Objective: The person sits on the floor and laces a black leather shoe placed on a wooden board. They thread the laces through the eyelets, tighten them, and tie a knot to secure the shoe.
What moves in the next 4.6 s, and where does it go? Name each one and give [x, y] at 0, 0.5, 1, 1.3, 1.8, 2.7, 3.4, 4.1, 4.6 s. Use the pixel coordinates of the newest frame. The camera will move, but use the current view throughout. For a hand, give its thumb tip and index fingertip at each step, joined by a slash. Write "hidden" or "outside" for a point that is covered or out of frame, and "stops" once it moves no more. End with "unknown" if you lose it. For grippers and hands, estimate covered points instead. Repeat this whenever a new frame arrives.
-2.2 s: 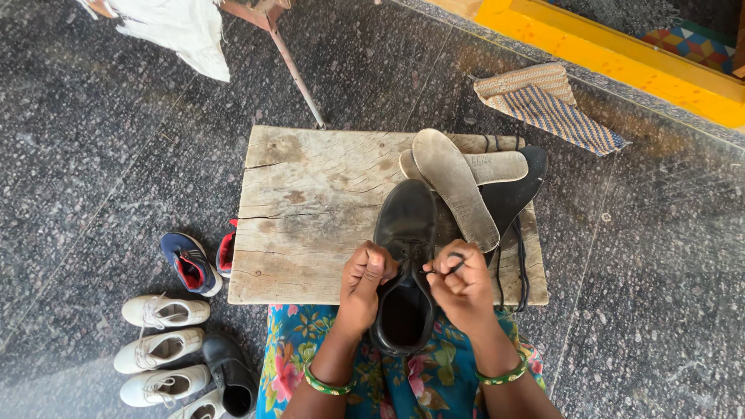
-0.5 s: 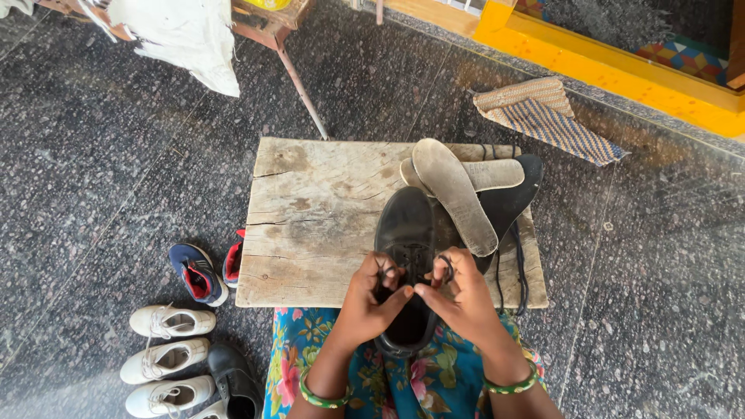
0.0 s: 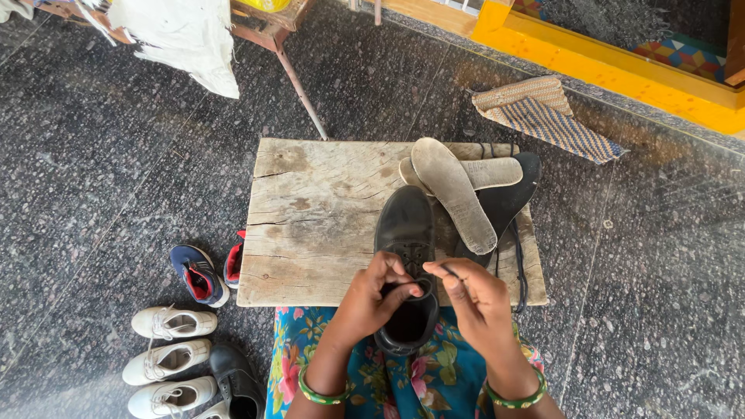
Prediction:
left hand: [413, 287]/[403, 271] [405, 279]/[416, 272] [405, 281]/[416, 276] [405, 285]/[414, 280] [404, 283]/[416, 274] [399, 280]/[405, 275] [400, 276]/[404, 273] stops
right hand: [445, 278]/[434, 267] [405, 413]/[402, 392] [437, 333]/[439, 313] [418, 288]/[421, 269] [487, 254]/[474, 258] [421, 271]/[419, 261] [409, 283]/[415, 274] [419, 282]/[423, 275] [505, 253]/[504, 244]

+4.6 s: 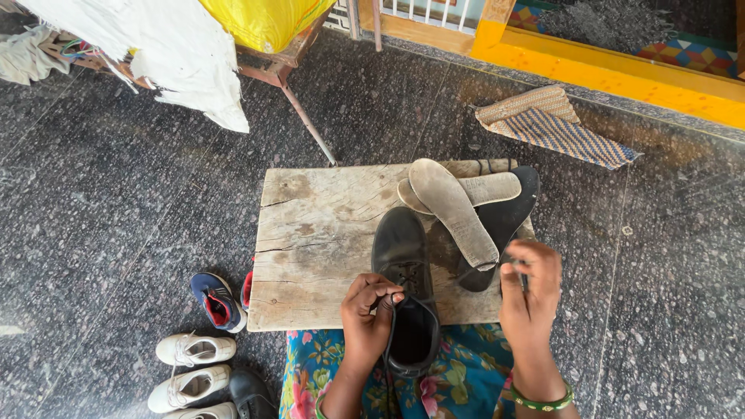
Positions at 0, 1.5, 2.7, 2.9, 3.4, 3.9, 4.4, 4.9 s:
left hand: [398, 293]/[398, 289] [394, 300]/[391, 287] [404, 291]/[412, 281] [409, 290]/[415, 284] [413, 289]/[416, 282] [417, 293]/[412, 281] [415, 288]/[410, 284] [419, 294]/[419, 284]
right hand: [501, 268]/[500, 259] [423, 307]/[428, 293] [433, 298]/[429, 298] [435, 290]/[425, 289] [434, 292]/[429, 287] [429, 298]/[429, 290] stops

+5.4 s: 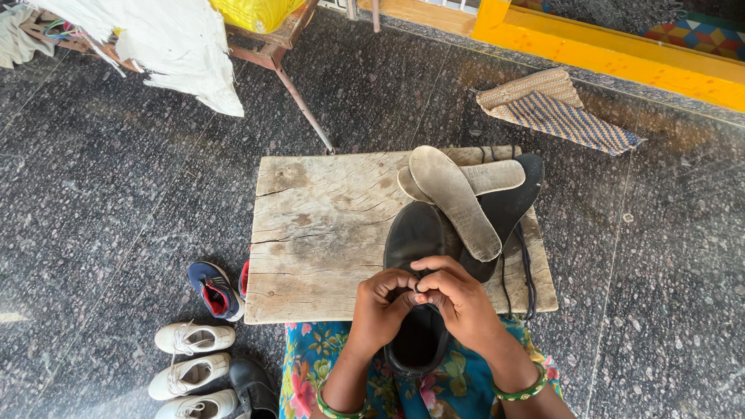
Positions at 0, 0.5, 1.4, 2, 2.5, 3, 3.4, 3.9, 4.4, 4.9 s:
left hand: [423, 294]/[420, 289] [418, 292]/[415, 291] [413, 292]/[412, 285] [413, 295]/[409, 288] [413, 294]/[409, 287] [414, 298]/[411, 290] [412, 302]/[410, 293] [415, 314]/[414, 308] stops
right hand: [432, 292]/[424, 288] [429, 295]/[423, 270] [421, 311]/[425, 301] [420, 297]/[421, 277] [421, 293]/[411, 276] [421, 292]/[422, 283] [421, 295]/[420, 286] [422, 304]/[422, 290] [421, 305]/[423, 294] [430, 297]/[429, 290]

